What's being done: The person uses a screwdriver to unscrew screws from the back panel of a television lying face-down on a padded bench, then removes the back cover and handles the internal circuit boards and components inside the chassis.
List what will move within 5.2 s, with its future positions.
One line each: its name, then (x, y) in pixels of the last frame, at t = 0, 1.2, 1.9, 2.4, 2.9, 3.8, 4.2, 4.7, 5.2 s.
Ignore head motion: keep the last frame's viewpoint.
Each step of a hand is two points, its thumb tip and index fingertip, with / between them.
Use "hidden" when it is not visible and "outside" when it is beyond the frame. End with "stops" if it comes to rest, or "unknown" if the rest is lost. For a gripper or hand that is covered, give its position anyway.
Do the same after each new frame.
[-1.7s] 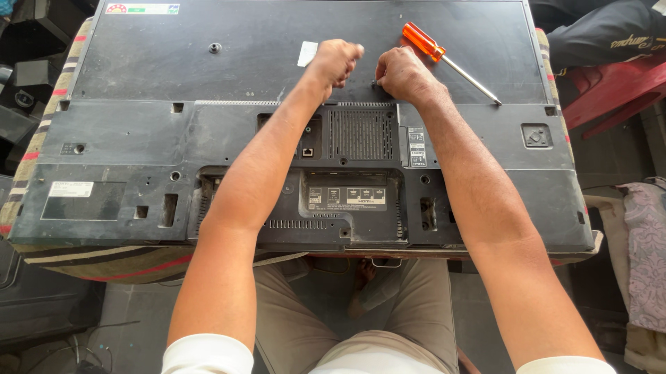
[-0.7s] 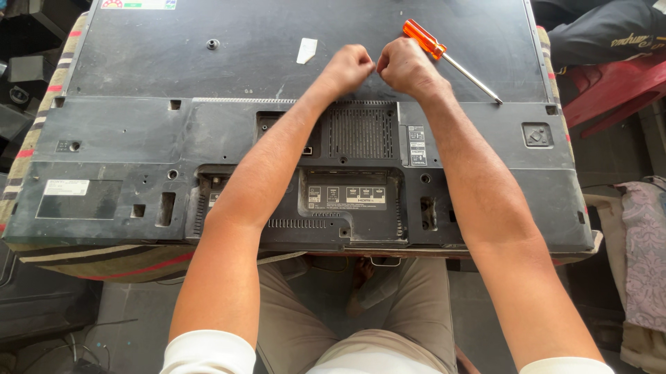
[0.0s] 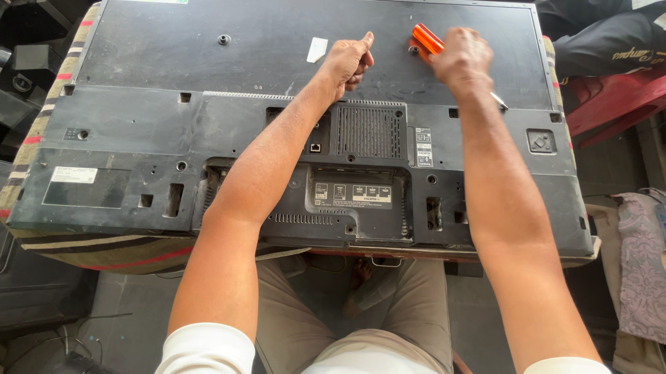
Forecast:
black plastic TV back cover: (310, 172) (310, 172) (310, 172) (310, 172) (310, 172) (310, 172) (310, 172) (305, 147) (294, 136)
large orange-handled screwdriver: (435, 46) hidden hidden hidden hidden hidden (401, 68) stops
bunch of small black screws: hidden hidden hidden hidden (257, 330) hidden hidden outside outside
left hand: (371, 31)/(366, 62) (135, 196)/(127, 220) (229, 325)/(229, 324) (245, 332)/(243, 331) (253, 328)/(248, 328) (168, 294)/(167, 287) (244, 214)/(224, 185) (230, 201)/(227, 192) (200, 162)/(191, 166)
right hand: (427, 55)/(442, 50) (239, 110)/(253, 110) (236, 371)/(241, 359) (269, 370)/(263, 361) (273, 371)/(268, 360) (238, 355)/(233, 346) (422, 225)/(423, 225) (447, 216)/(456, 159) (466, 179)/(461, 143)

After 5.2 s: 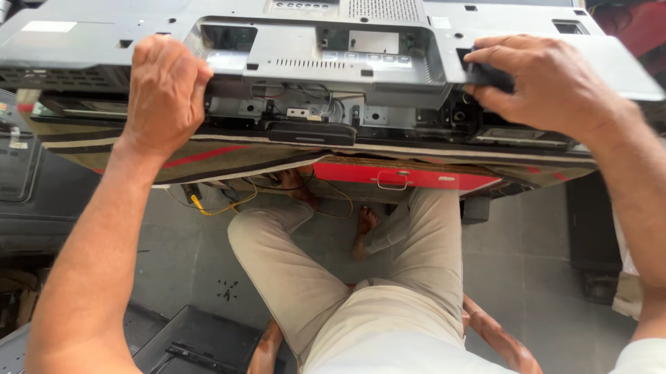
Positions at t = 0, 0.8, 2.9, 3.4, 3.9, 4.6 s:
black plastic TV back cover: (302, 50) (323, 6) (560, 211) (529, 210) (522, 215) (530, 268)
left hand: (208, 74)/(199, 80) (229, 42)/(206, 7) unknown
right hand: (477, 94)/(474, 55) (495, 23)/(498, 4) (531, 257)/(547, 270) (502, 257)/(513, 269) (493, 248)/(506, 258) (563, 232)/(564, 242)

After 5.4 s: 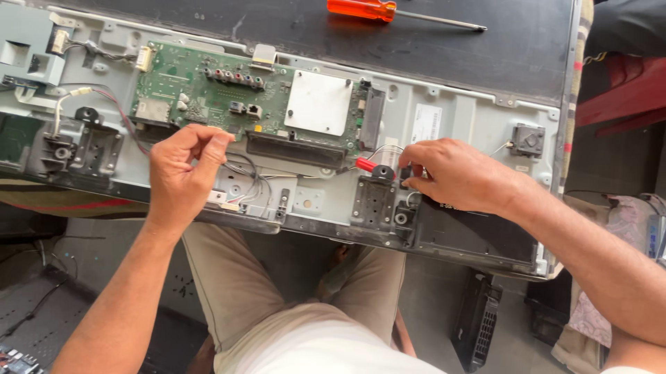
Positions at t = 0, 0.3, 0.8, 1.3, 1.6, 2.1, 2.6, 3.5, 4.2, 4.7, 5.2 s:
small red screwdriver: (368, 165) (369, 164) (388, 143) (470, 92) (468, 64) (402, 42) (392, 58) stops
long black plastic port bracket: (297, 152) (297, 152) (297, 152) (297, 152) (297, 152) (297, 152) (297, 152) (308, 141) stops
left hand: (224, 138)/(229, 140) (237, 132)/(239, 136) (241, 105)/(247, 112) (246, 98)/(253, 107) (247, 93)/(253, 101) (255, 91)/(256, 99) (284, 109)/(281, 91) (292, 115)/(291, 94) (287, 112)/(289, 92) (287, 111)/(288, 94) (282, 102)/(285, 97)
right hand: (406, 183)/(404, 167) (413, 177)/(412, 168) (427, 145)/(426, 138) (464, 91)/(460, 91) (467, 75)/(468, 75) (432, 34)/(431, 33) (389, 122)/(398, 39) (386, 121)/(383, 68) (383, 113)/(385, 66) stops

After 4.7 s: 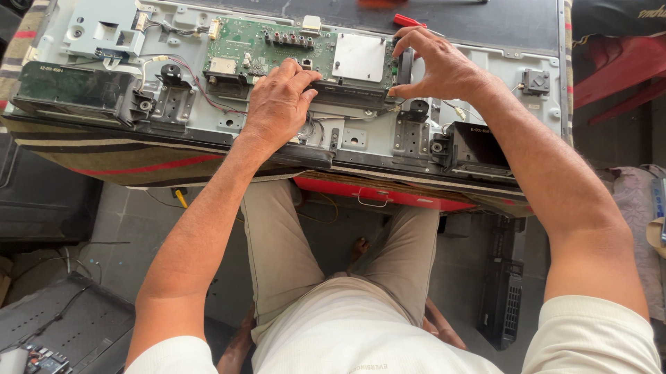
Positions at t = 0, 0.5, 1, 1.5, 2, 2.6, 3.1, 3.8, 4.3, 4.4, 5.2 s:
short black plastic port bracket: (406, 66) (405, 69) (434, 62) (450, 72) (390, 108) (451, 70) (531, 35) (515, 40) stops
long black plastic port bracket: (349, 98) (348, 97) (347, 97) (347, 107) (353, 105) (409, 54) (519, 5) (496, 20) (478, 16) stops
left hand: (316, 93)/(316, 78) (311, 86)/(314, 81) (313, 85)/(314, 83) (320, 109)/(312, 105) (347, 97)/(340, 94) (404, 25)/(398, 27) unknown
right hand: (394, 96)/(397, 55) (396, 97)/(398, 55) (423, 79)/(433, 45) (432, 93)/(444, 62) (382, 125)/(404, 91) (438, 80)/(445, 64) (530, 31)/(547, 25) (502, 21)/(530, 7) (373, 37)/(355, 34) (356, 39)/(338, 32) (351, 59)/(329, 38)

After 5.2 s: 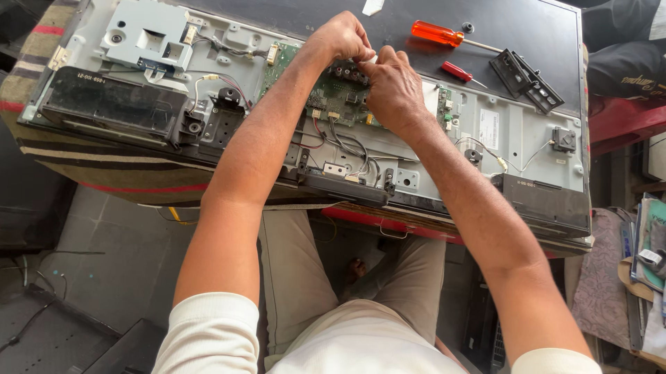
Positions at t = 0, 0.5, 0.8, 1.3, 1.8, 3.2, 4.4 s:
left hand: (377, 56)/(372, 51) (377, 50)/(372, 49) (374, 49)/(366, 48) (368, 44)/(361, 46) (245, 0)/(245, 9) (331, 120)/(318, 122) (327, 114)/(317, 118)
right hand: (376, 89)/(356, 66) (375, 96)/(356, 69) (373, 94)/(354, 66) (379, 68)/(365, 49) (460, 44)/(463, 26) (334, 105)/(339, 106) (333, 100)/(332, 99)

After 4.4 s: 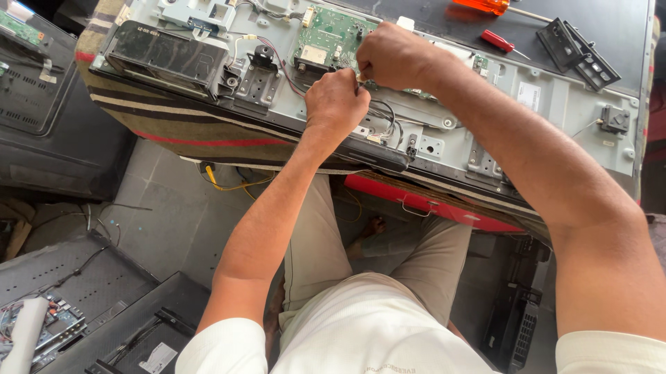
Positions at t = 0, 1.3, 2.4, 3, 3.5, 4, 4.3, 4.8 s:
left hand: (360, 88)/(350, 92) (357, 80)/(341, 84) (350, 87)/(340, 84) outside (328, 12)/(311, 21) (324, 24)/(308, 28) (323, 26)/(317, 28) (326, 23)/(310, 30)
right hand: (367, 74)/(366, 73) (358, 56)/(354, 57) (357, 57)/(354, 60) (346, 31)/(349, 27) (340, 30)/(340, 27) (342, 33)/(343, 30) (343, 32)/(344, 30) (344, 38)/(342, 40)

